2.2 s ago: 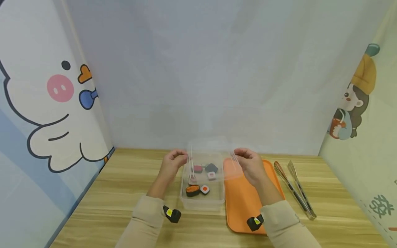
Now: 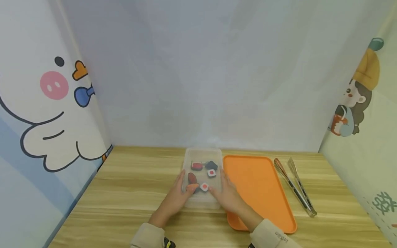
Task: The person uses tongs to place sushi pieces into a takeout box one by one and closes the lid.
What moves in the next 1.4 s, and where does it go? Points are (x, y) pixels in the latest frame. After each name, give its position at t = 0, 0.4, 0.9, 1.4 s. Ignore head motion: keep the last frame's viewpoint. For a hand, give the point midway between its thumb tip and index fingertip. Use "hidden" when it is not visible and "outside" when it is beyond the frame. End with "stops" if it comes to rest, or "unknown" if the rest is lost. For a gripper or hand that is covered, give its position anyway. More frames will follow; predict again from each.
left hand: (187, 173) (187, 174) (187, 160) (188, 155)
right hand: (212, 174) (212, 173) (213, 160) (213, 153)

